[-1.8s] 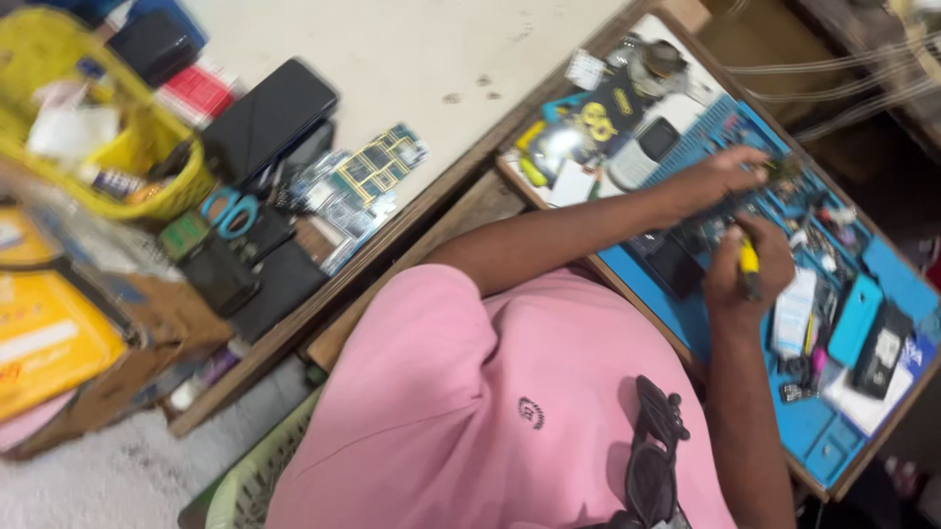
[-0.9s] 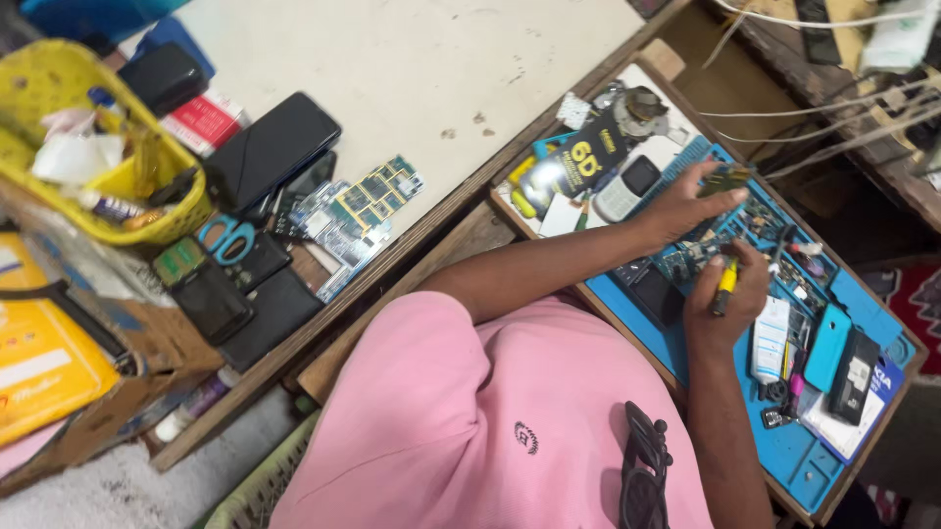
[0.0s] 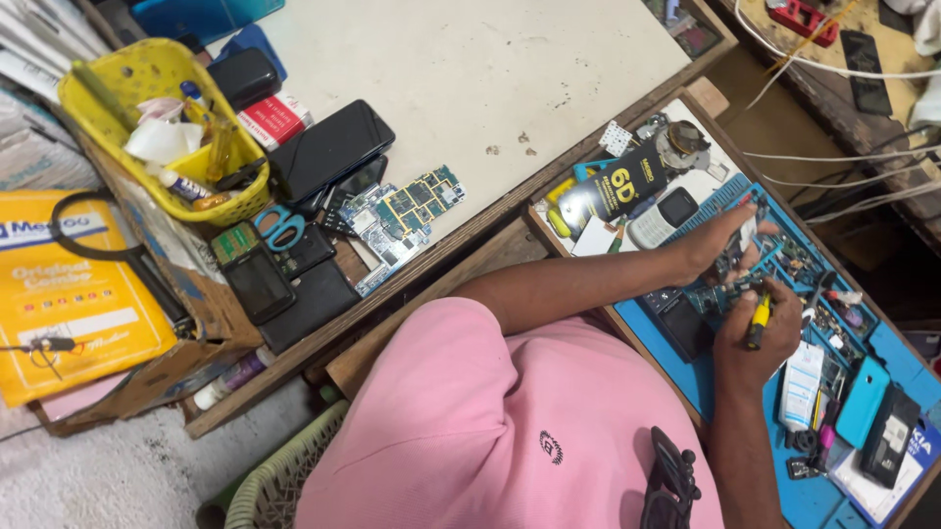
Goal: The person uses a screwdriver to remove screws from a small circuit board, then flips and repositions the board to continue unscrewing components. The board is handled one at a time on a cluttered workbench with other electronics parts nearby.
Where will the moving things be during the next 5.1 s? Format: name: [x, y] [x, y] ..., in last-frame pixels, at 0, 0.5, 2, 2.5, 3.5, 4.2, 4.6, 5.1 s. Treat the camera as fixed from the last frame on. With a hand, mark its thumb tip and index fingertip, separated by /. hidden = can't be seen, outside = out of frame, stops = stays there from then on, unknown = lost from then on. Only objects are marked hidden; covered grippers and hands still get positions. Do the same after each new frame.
yellow and black screwdriver: [760, 316] [769, 319] [770, 317] [777, 315] [790, 319] [862, 355] outside [840, 384]
long blue circuit board with white label: [743, 238] [760, 244] [773, 246] [777, 247] [768, 232] [763, 217] [754, 221] [747, 235]
left hand: [750, 206]/[777, 233] [766, 211]/[787, 240] [779, 241]/[771, 267] [783, 240]/[783, 256] [777, 227]/[780, 234] [757, 241]/[775, 221] [748, 244]/[764, 229] [744, 245]/[754, 241]
right hand: [752, 299]/[764, 287] [760, 298]/[771, 288] [762, 296]/[773, 285] [772, 293]/[785, 279] [789, 299]/[808, 285] [865, 333]/[864, 316] outside [836, 387]/[862, 382]

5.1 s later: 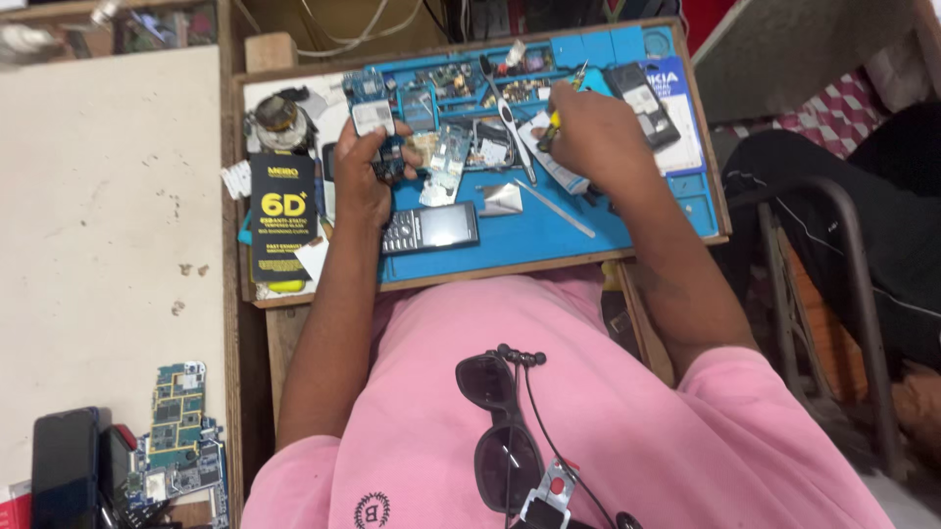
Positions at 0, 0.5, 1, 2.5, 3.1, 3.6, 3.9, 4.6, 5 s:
yellow and black screwdriver: [556, 121] [540, 157] [608, 73] [550, 132] [528, 132] [572, 82] [566, 87] [546, 99] [540, 102]
long blue circuit board with white label: [373, 119] [377, 124] [377, 127] [378, 126] [379, 126] [380, 129] [392, 130] [409, 142] [412, 142]
small green circuit board: hidden hidden [555, 129] hidden hidden [531, 121] [530, 128] [508, 143] [493, 143]
white and light blue packet: [553, 157] [528, 141] [582, 57] [562, 89] [557, 86] hidden hidden hidden hidden
left hand: [380, 129]/[386, 114] [387, 130]/[391, 119] [386, 132]/[390, 118] [368, 119]/[390, 117] [371, 121]/[391, 119] [375, 123]/[393, 122] [397, 134]/[397, 117] [405, 136]/[395, 132] [421, 141]/[412, 123]
right hand: [556, 126]/[563, 102] [555, 166]/[552, 139] [601, 78]/[608, 56] [568, 131]/[550, 116] [540, 137]/[528, 120] [551, 104]/[545, 78] [556, 106]/[543, 85] [537, 121]/[519, 94] [528, 124]/[513, 93]

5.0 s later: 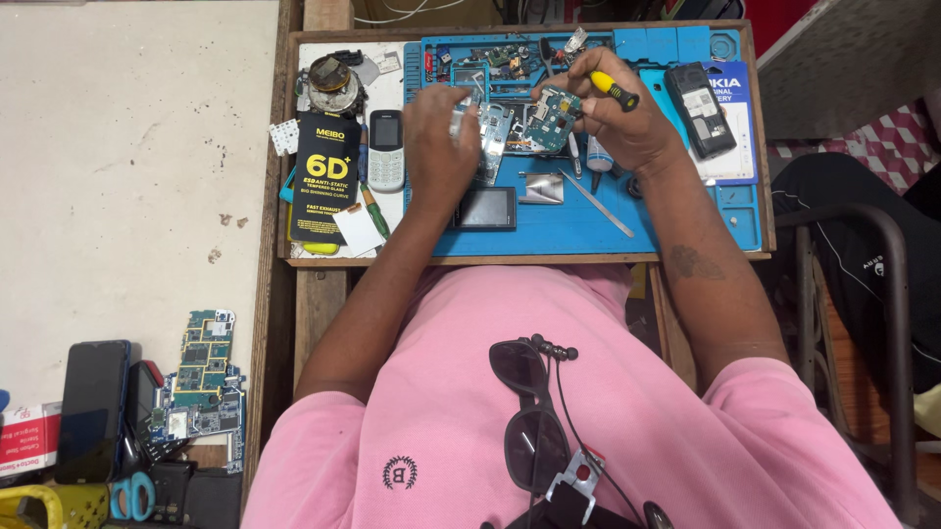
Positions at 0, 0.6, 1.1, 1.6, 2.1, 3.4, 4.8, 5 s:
yellow and black screwdriver: [604, 84] [572, 89] [561, 105] [562, 105] [561, 104] [560, 113] stops
long blue circuit board with white label: [465, 112] [462, 88] stops
small green circuit board: [550, 121] [515, 112] [508, 109] [505, 106] [505, 105] [511, 105] [496, 98] [495, 101]
left hand: [473, 112]/[467, 93] [503, 122]/[497, 117] [495, 115]/[494, 113] [477, 104]/[498, 109] [476, 104]/[501, 106] [473, 102]/[493, 94] stops
right hand: [589, 105]/[576, 72] [549, 94]/[543, 83] [530, 102]/[530, 105] [530, 101]/[533, 105] [530, 99]/[533, 105] [527, 98]/[533, 97] [528, 99]/[527, 109] [523, 104]/[523, 113]

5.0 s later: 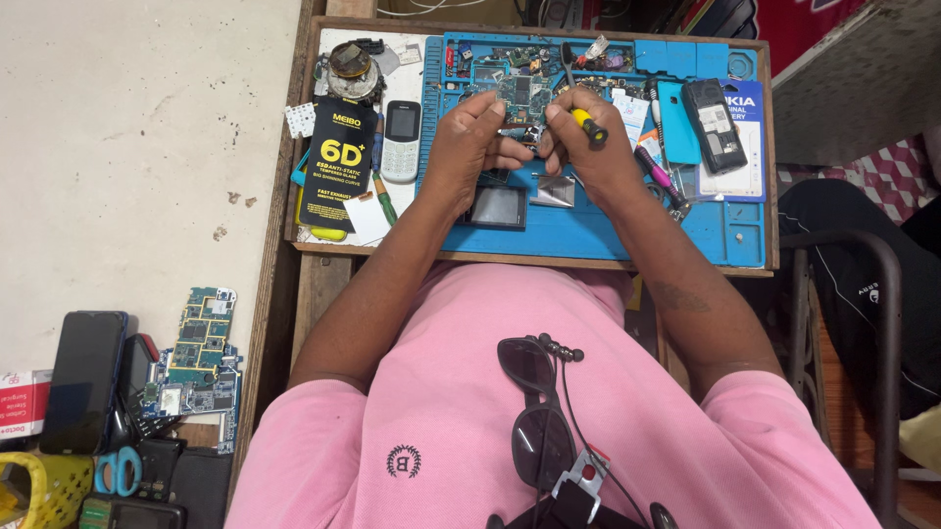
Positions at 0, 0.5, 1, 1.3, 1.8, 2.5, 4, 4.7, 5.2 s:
yellow and black screwdriver: [584, 121] [564, 136] [570, 129] [643, 112] [624, 119] [635, 79] [594, 96] [578, 104] [567, 108]
small green circuit board: [523, 101] [505, 122] [510, 121] [516, 111] [525, 112] [524, 116] [532, 143] stops
left hand: [503, 101]/[521, 100] [520, 113]/[512, 112] [505, 105]/[516, 105] [499, 100]/[522, 98] [513, 110]/[524, 86] [514, 116]/[525, 90] [528, 140]/[539, 116] stops
right hand: [551, 107]/[548, 117] [529, 126]/[533, 137] [538, 118]/[537, 128] [632, 67]/[580, 69] [582, 99]/[580, 83] [597, 78]/[577, 104] [587, 102]/[630, 45] [574, 109]/[598, 63] [568, 116]/[578, 73]

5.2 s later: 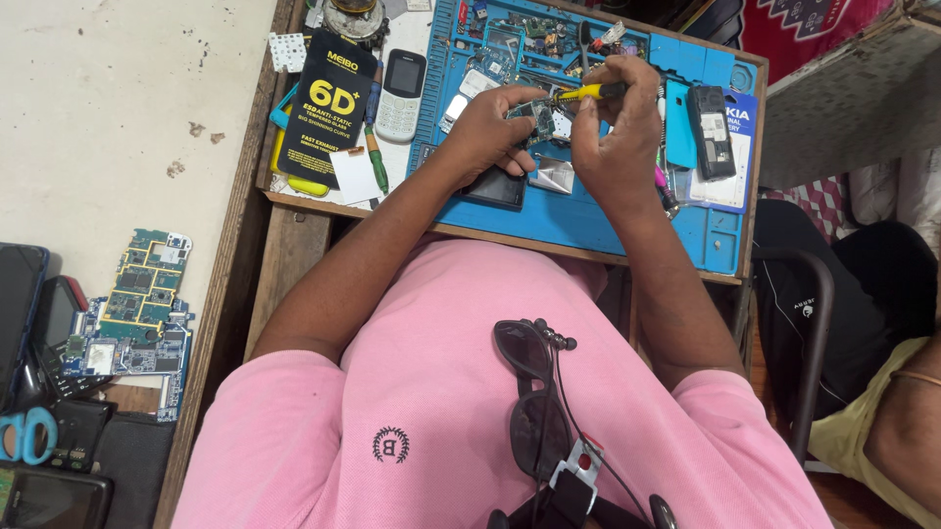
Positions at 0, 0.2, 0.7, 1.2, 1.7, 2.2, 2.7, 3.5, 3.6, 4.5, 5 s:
yellow and black screwdriver: [590, 93] [583, 96] [572, 102] [570, 102] [573, 95] [574, 99] [578, 96] [575, 103] [572, 106] [562, 107] [547, 112]
small green circuit board: [535, 122] [533, 121] [529, 119] [530, 120] [529, 120] [524, 124] [527, 122] [512, 102] stops
left hand: [533, 124]/[541, 94] [529, 125]/[539, 94] [529, 125]/[539, 92] [530, 126]/[541, 96] [531, 123]/[545, 95] [528, 122]/[529, 93] [525, 130]/[538, 97] [507, 111]/[505, 88] [509, 112]/[507, 85] [512, 118]/[523, 86] [508, 118]/[518, 85]
right hand: [587, 101]/[611, 57] [584, 103]/[595, 84] [581, 105]/[587, 91] [571, 102]/[584, 62] [561, 106]/[579, 45] [567, 113]/[581, 50] [572, 114]/[589, 57] [568, 109]/[584, 71] [568, 105]/[584, 67] [554, 112]/[568, 68] [552, 120]/[561, 105]

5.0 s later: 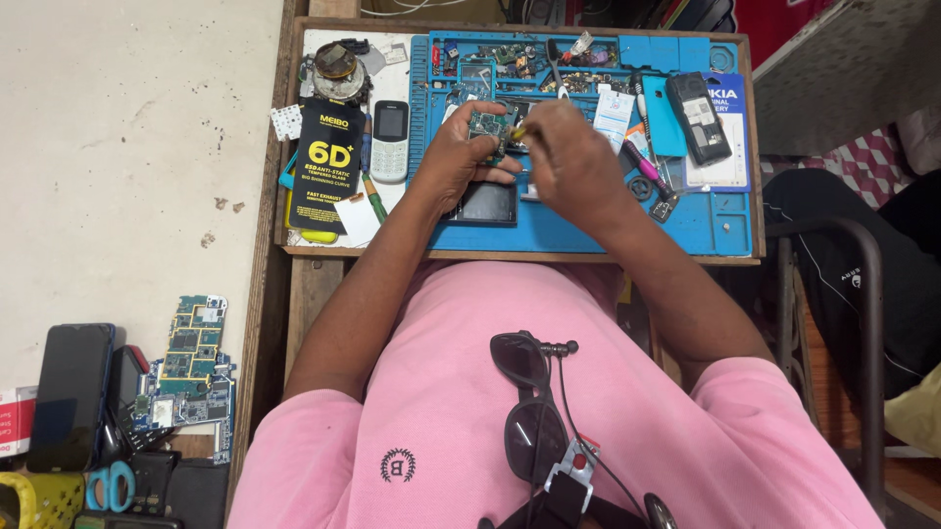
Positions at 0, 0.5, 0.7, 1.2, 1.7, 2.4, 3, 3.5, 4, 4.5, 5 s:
yellow and black screwdriver: [519, 134] [530, 123] [531, 122] [536, 118] [533, 121] [542, 122] [537, 124] [532, 122] [534, 121] [555, 108] [529, 126]
left hand: [496, 143]/[501, 111] [508, 129]/[509, 113] [508, 130]/[510, 113] [505, 127]/[505, 111] [504, 125]/[503, 106] [505, 127]/[503, 106] [507, 128]/[505, 111] [503, 131]/[505, 115] [494, 127]/[495, 105] [504, 146]/[498, 93] [508, 145]/[511, 113]
right hand: [526, 140]/[529, 126] [530, 135]/[533, 113] [536, 131]/[540, 116] [540, 132]/[540, 104] [539, 134]/[538, 109] [534, 130]/[546, 111] [527, 131]/[543, 118] [522, 132]/[534, 110] [538, 132]/[539, 97] [557, 114]/[566, 79] [535, 134]/[533, 107]

